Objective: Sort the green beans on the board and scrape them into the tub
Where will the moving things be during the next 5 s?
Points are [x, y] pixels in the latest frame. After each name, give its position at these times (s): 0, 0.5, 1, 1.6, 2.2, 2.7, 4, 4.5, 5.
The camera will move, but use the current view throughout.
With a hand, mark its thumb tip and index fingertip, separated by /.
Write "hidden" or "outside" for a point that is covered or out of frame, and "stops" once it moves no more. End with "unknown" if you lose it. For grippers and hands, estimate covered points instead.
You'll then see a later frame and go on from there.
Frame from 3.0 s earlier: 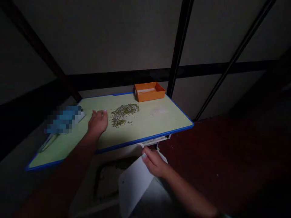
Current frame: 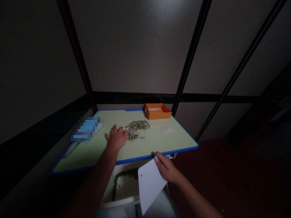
white plastic scraper: [151, 183] [150, 189] [147, 186] [146, 200] [145, 204] [144, 195] [154, 199] [155, 200] [157, 200]
white plastic tub: [127, 183] [128, 183] [125, 184] [129, 184] [127, 192] [127, 183] [135, 187] stops
right hand: [154, 159]/[156, 165] [158, 167]/[160, 173] [157, 165]/[158, 172] [157, 174]/[159, 182] [158, 178]/[160, 188] [156, 175]/[156, 184] [166, 174]/[166, 183] [168, 174]/[168, 184] [167, 173]/[168, 183]

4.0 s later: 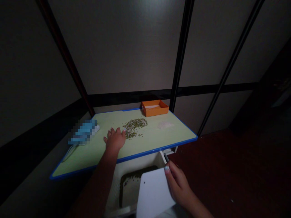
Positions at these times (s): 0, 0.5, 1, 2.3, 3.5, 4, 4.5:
white plastic scraper: [155, 193] [155, 194] [157, 193] [153, 125] [150, 138] [153, 131] [150, 140]
right hand: [165, 167]/[166, 177] [167, 167]/[168, 177] [166, 166]/[168, 176] [159, 117]/[160, 121] [154, 128]/[158, 132] [160, 122]/[163, 127] [155, 127]/[158, 130]

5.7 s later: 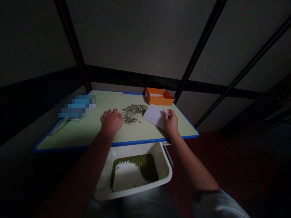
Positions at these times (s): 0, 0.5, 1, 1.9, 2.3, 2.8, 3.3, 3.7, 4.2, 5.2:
white plastic scraper: [156, 116] [140, 110] [134, 114] [157, 118] [155, 121] [154, 124] [153, 121] [154, 119] [158, 118] [162, 120]
pile of green mung beans: [133, 113] [129, 117] [130, 124] [133, 114] stops
right hand: [164, 111]/[164, 114] [146, 105]/[149, 107] [139, 107]/[145, 110] [165, 109]/[166, 113] [163, 112]/[164, 116] [162, 112]/[163, 116] [162, 112]/[163, 115] [163, 112]/[164, 115] [168, 112]/[170, 118] [173, 115]/[175, 123]

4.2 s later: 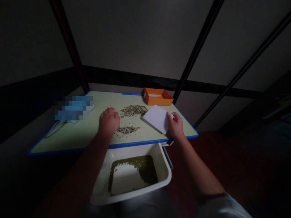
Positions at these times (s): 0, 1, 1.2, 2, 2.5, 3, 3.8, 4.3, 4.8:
white plastic scraper: [157, 119] [160, 120] [153, 124] [155, 120] [151, 122] [152, 123] [150, 127] [149, 126] [144, 126]
right hand: [166, 112]/[169, 119] [172, 115]/[174, 123] [164, 117]/[166, 124] [167, 114]/[168, 118] [162, 115]/[163, 118] [161, 115]/[163, 119] [159, 117]/[161, 121] [158, 117]/[161, 121] [153, 116]/[156, 120]

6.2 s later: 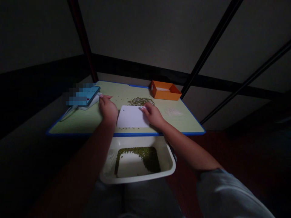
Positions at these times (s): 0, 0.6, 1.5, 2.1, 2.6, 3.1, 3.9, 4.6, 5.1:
white plastic scraper: [132, 117] [137, 121] [132, 115] [140, 121] [139, 121] [136, 123] [143, 116] stops
left hand: [98, 96]/[111, 97] [104, 95]/[113, 96] [105, 95]/[112, 98] [108, 95]/[115, 97] [101, 96]/[111, 99] [101, 97]/[110, 99] unknown
right hand: [140, 109]/[143, 111] [143, 111]/[148, 115] [138, 106]/[142, 109] [147, 111]/[151, 115] [148, 111]/[151, 116] [144, 113]/[147, 117] [151, 107]/[153, 112] stops

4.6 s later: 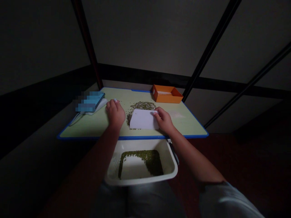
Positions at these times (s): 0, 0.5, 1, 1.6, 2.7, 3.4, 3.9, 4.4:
white plastic scraper: [143, 119] [143, 119] [152, 119] [150, 122] [146, 122] [143, 120] [138, 120] [138, 125]
right hand: [153, 112]/[155, 116] [152, 111]/[155, 115] [161, 112]/[163, 116] [159, 114]/[161, 118] [155, 114]/[157, 118] [152, 112]/[155, 116] [145, 112]/[149, 115] [145, 115]/[148, 118]

